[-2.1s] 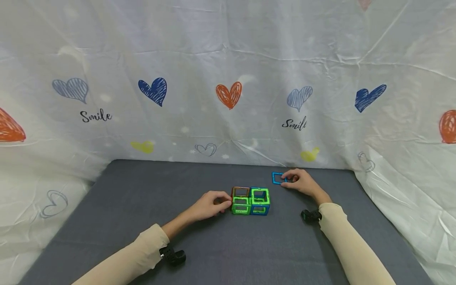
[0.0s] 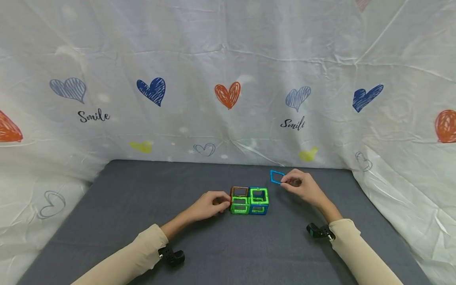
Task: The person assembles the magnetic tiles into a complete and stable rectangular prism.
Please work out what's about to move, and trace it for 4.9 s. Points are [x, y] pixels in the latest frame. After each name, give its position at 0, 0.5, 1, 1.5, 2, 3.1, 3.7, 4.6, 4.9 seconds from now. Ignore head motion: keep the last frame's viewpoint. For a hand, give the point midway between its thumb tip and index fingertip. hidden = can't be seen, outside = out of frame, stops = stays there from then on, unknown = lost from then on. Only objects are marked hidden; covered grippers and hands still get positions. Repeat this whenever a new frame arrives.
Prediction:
blue square magnetic tile: [278, 177] [262, 182] [248, 188] [241, 192] stops
right hand: [281, 185] [265, 190] [250, 196] [244, 200] [242, 202] [260, 198] [260, 198] [257, 203] [257, 204]

